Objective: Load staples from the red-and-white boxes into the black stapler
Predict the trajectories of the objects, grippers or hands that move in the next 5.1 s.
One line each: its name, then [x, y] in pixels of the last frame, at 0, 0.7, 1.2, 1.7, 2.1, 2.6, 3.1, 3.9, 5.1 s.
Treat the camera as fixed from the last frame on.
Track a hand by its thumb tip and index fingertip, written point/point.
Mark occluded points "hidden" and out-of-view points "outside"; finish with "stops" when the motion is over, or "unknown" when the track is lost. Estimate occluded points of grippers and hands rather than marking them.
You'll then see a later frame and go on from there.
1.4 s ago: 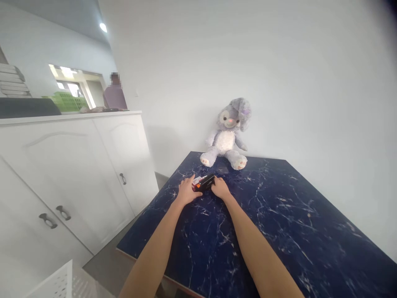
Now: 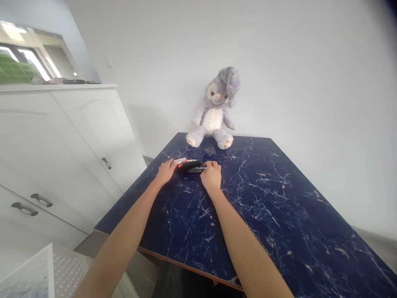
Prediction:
red-and-white staple box: hidden [178, 164] [177, 164] [174, 158] [183, 159] [188, 162] [189, 162] [184, 163] [173, 157]
red-and-white staple box: [179, 161] [170, 157] hidden hidden hidden [164, 166] stops
strip of staples: hidden hidden [217, 164] [216, 160] [197, 159] [197, 163] [196, 163] [195, 162] hidden
left hand: [176, 162]/[175, 159] [166, 158]/[167, 154] [172, 162]/[170, 159] [172, 157]/[167, 152] [180, 158]/[177, 158] [183, 160]/[182, 160] [185, 160]/[184, 161] [180, 159]/[179, 159] [178, 159]/[173, 151]
right hand: [207, 170]/[203, 166] [208, 171]/[203, 168] [217, 165]/[216, 162] [219, 161]/[218, 158] [200, 163]/[199, 160] [201, 164]/[198, 163] [198, 163]/[195, 165] [194, 165]/[197, 162] unknown

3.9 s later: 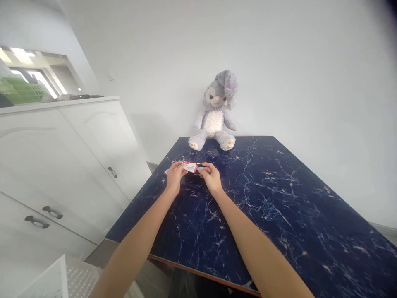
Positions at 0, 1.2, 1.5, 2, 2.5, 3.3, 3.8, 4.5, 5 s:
red-and-white staple box: [189, 167] [177, 162] [175, 162] [184, 164] [183, 151] [204, 171] [203, 169] stops
strip of staples: [200, 166] hidden hidden hidden hidden hidden hidden hidden [215, 167]
left hand: [185, 164]/[184, 163] [183, 163]/[177, 156] [180, 162]/[174, 158] [190, 168]/[183, 159] [190, 154]/[183, 144] [201, 177]/[202, 165] [199, 173]/[200, 165] [199, 171]/[198, 168] [198, 171]/[199, 164]

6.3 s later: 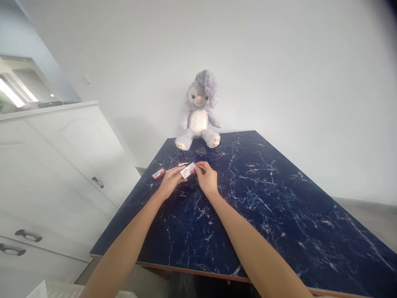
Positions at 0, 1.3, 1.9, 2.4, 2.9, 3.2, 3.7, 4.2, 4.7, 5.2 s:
left hand: [185, 172]/[187, 167] [184, 173]/[185, 168] [185, 173]/[187, 166] [188, 175]/[188, 171] [189, 177]/[191, 168] [188, 176]/[189, 172] [189, 177]/[188, 176] [189, 176]/[190, 175] [187, 173]/[186, 172] [180, 170]/[180, 170]

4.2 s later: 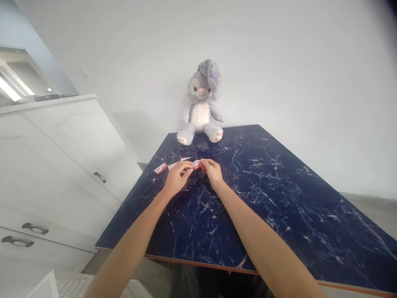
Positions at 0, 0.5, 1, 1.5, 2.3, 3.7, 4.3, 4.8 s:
black stapler: hidden hidden [187, 165] [187, 165] [187, 165] [187, 166] [199, 168] [210, 172]
red-and-white staple box: [196, 165] [195, 165] [195, 164] [211, 157] [204, 156] [166, 164] [184, 172] [200, 188]
red-and-white staple box: [161, 169] [161, 169] [161, 169] [163, 166] [167, 163] hidden hidden hidden
left hand: [192, 170]/[194, 169] [190, 167]/[189, 167] [183, 164]/[182, 164] [166, 170]/[168, 164] [169, 167]/[168, 158] [169, 169]/[167, 164] [189, 181]/[188, 170] [204, 198]/[208, 178]
right hand: [201, 159]/[200, 163] [201, 160]/[199, 163] [203, 160]/[201, 162] [215, 159]/[218, 155] [206, 156]/[209, 154] [200, 163]/[204, 156] [202, 159]/[203, 157] [207, 162]/[206, 162]

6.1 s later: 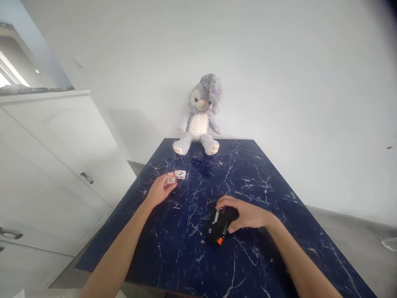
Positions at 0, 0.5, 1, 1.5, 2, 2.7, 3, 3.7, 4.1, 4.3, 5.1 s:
black stapler: [220, 223] [209, 209] [208, 203] [208, 201] [208, 202] [208, 201] [207, 205] [209, 205] [213, 212] stops
red-and-white staple box: [171, 178] [170, 178] [182, 182] [183, 185] [169, 181] [182, 199] [180, 215] [201, 230] [196, 230] [202, 221] [193, 221]
left hand: [175, 186]/[174, 179] [174, 184]/[172, 177] [184, 192]/[182, 183] [187, 195]/[185, 185] [175, 186]/[172, 177] [182, 184]/[188, 184] [180, 225]/[179, 205] [197, 237]/[205, 226] [194, 239]/[202, 235] [185, 225]/[190, 211] [185, 220]/[186, 211]
right hand: [229, 229]/[216, 210] [219, 213]/[222, 209] [218, 213]/[223, 208] [224, 205]/[219, 197] [221, 205]/[218, 200] [221, 204]/[220, 204] [221, 205]/[220, 205] [230, 200]/[224, 199] [201, 244]/[213, 239] [202, 234]/[208, 224] [201, 233]/[197, 216]

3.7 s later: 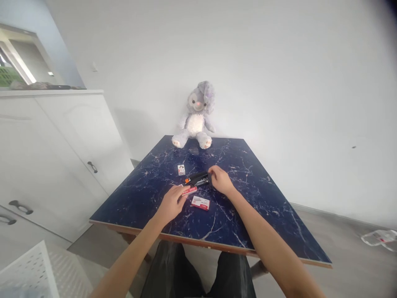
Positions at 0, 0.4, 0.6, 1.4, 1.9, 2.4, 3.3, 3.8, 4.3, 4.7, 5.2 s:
red-and-white staple box: [189, 190] [186, 189] [190, 186] [184, 186] [182, 184] stops
left hand: [186, 195]/[193, 188] [184, 195]/[190, 192] [177, 186]/[182, 180] [178, 185]/[179, 182] [177, 185]/[179, 180] [174, 182]/[175, 178] [181, 190]/[178, 181] [180, 189]/[178, 181] [177, 187]/[174, 184] [178, 188]/[175, 188] [178, 187]/[173, 188]
right hand: [215, 175]/[210, 174] [188, 197]/[197, 195] [190, 194]/[195, 188] [189, 193]/[187, 182] [190, 192]/[190, 182] [190, 193]/[189, 183] [191, 192]/[190, 190] [190, 192]/[190, 193] [188, 195]/[188, 193] stops

